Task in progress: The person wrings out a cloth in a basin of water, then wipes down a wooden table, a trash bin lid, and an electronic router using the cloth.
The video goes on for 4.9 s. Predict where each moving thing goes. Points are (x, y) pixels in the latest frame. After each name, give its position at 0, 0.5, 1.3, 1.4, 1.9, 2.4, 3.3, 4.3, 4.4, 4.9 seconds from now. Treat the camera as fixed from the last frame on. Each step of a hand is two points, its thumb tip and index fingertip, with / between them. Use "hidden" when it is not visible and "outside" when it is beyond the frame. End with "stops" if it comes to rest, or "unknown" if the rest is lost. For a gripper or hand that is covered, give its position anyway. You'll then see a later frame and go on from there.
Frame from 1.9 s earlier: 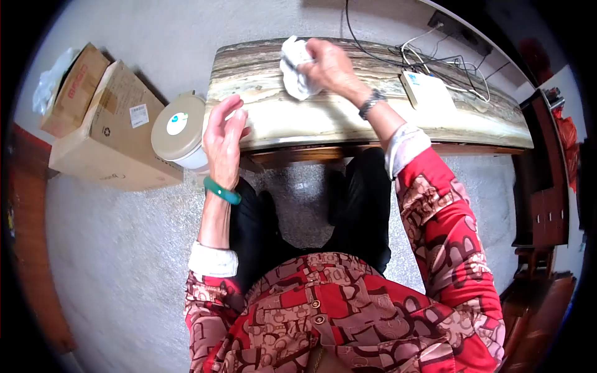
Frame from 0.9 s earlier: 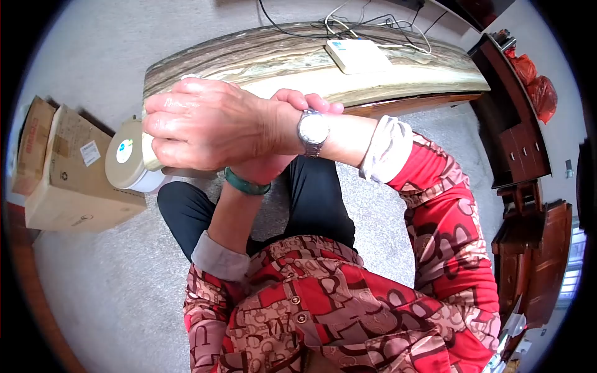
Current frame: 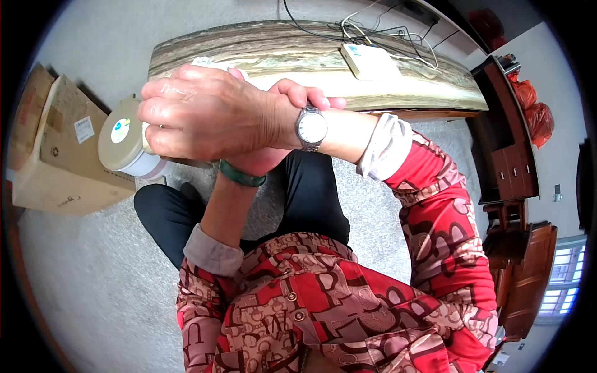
white cleaning cloth: (202, 62) (202, 62) (202, 62) (189, 84) (164, 44) (140, 143) (184, 73) (279, 29) (239, 25) (217, 28)
left hand: (231, 71)/(290, 105) (229, 81)/(275, 112) (157, 108)/(182, 108) (121, 106)/(132, 106) (87, 118)/(92, 114) (86, 125)/(91, 121) (126, 119)/(119, 111) stops
right hand: (173, 139)/(185, 139) (176, 140)/(173, 135) (199, 80)/(199, 64) (184, 96)/(188, 74) (145, 56)/(148, 49) (128, 162)/(118, 146) (151, 80)/(162, 69) (247, 25)/(267, 21) (204, 31)/(231, 28) (194, 32)/(204, 20)

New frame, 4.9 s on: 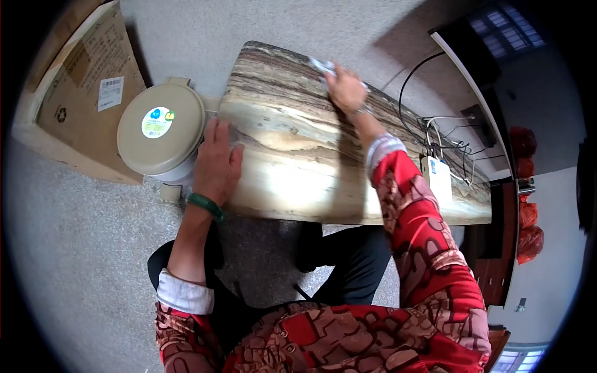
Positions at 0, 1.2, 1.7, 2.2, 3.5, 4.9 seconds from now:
white cleaning cloth: (327, 69) (141, 138) (128, 113) (123, 140) (161, 165) (118, 171)
left hand: (238, 148)/(225, 122) (147, 172)/(143, 172) (143, 173)/(143, 175) (148, 176)/(147, 173) (148, 179)/(143, 178) (140, 181)/(139, 181)
right hand: (327, 74)/(336, 64) (142, 148)/(135, 127) (131, 114)/(124, 103) (134, 146)/(120, 142) (173, 158)/(164, 139) (128, 165)/(108, 163)

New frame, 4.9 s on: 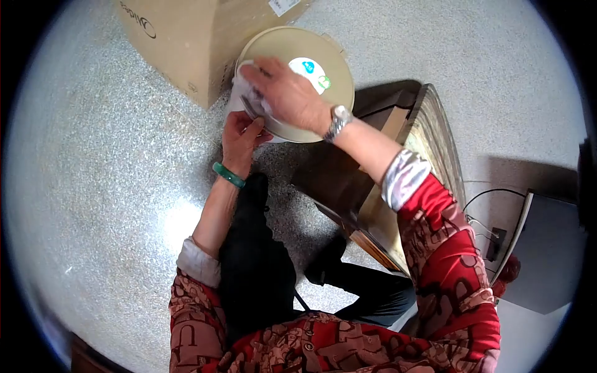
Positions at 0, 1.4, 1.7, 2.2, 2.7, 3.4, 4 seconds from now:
white cleaning cloth: (256, 90) (265, 105) (303, 130) (317, 101) (443, 195) (445, 230) (454, 190)
left hand: (261, 118)/(254, 116) (252, 117)/(255, 117) (254, 108)/(257, 114) (254, 108)/(251, 112) (331, 110)/(324, 111) (410, 214)/(418, 197) (413, 214)/(417, 198)
right hand: (268, 93)/(246, 69) (279, 124)/(253, 102) (317, 140)/(286, 129) (326, 91)/(332, 78) (454, 196)/(454, 184) (445, 232)/(449, 231) (455, 194)/(456, 190)

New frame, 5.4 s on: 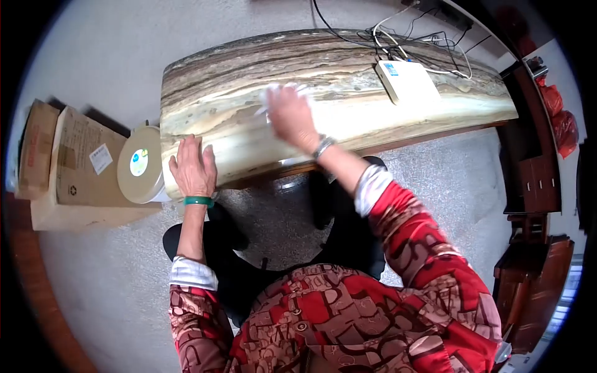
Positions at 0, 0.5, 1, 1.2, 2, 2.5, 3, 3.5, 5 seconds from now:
white cleaning cloth: (280, 101) (279, 136) (151, 181) (148, 137) (173, 105) (169, 103) (182, 133) (204, 169) (188, 202)
left hand: (208, 150)/(198, 138) (183, 154)/(174, 141) (113, 196)/(122, 179) (123, 179)/(130, 173) (166, 108)/(171, 108) (170, 112)/(174, 106) (179, 139)/(183, 134) (201, 170)/(203, 165) (183, 191)/(196, 195)
right hand: (278, 114)/(275, 96) (289, 149)/(282, 126) (157, 187)/(147, 175) (151, 143)/(148, 131) (197, 158)/(188, 129) (200, 158)/(188, 129) (201, 157)/(187, 128) (201, 157)/(190, 128) (196, 158)/(191, 132)

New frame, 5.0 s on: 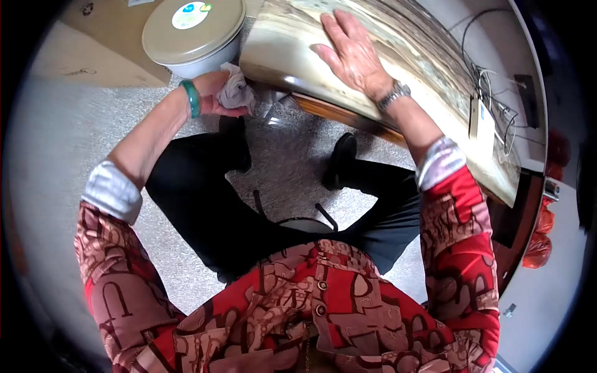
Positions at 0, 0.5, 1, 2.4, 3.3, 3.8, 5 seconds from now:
white cleaning cloth: (236, 90) (327, 132) (403, 143) (410, 150) (363, 136) (410, 160) (461, 157)
left hand: (241, 73)/(250, 87) (322, 119)/(333, 126) (381, 121)/(372, 109) (432, 152)/(447, 132) (430, 148)/(446, 131) (431, 152)/(444, 130) (441, 138)/(443, 124)
right hand: (315, 47)/(328, 18) (330, 154)/(335, 121) (415, 148)/(417, 143) (399, 152)/(414, 148) (354, 132)/(367, 128) (407, 157)/(412, 153) (457, 159)/(466, 155)

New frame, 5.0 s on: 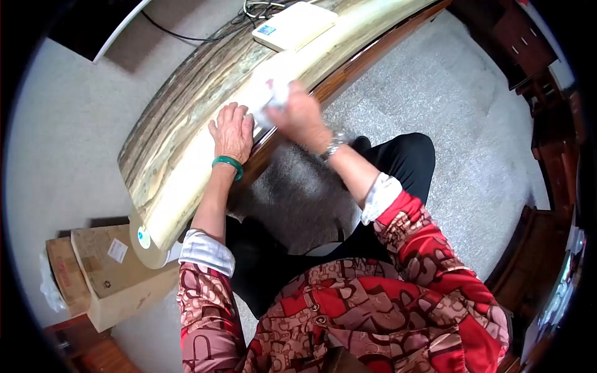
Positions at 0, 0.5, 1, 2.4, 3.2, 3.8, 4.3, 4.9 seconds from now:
white cleaning cloth: (271, 100) (258, 75) (206, 135) (288, 9) (270, 28) (337, 9) (342, 11) (295, 6)
white router with cables: (295, 26) (295, 26) (295, 26) (295, 26) (295, 26) (290, 23) (278, 11) outside
left hand: (250, 120)/(243, 110) (237, 115)/(222, 99) (175, 117)/(170, 115) (291, 53)/(253, 30) (281, 50)/(254, 33) (260, 23)/(266, 32) (241, 6)/(253, 8) outside
right hand: (270, 108)/(273, 89) (266, 93)/(257, 75) (199, 158)/(200, 157) (295, 22)/(289, 20) (289, 40)/(273, 31) (338, 3)/(339, 3) (343, 12)/(351, 6) (298, 5)/(297, 3)

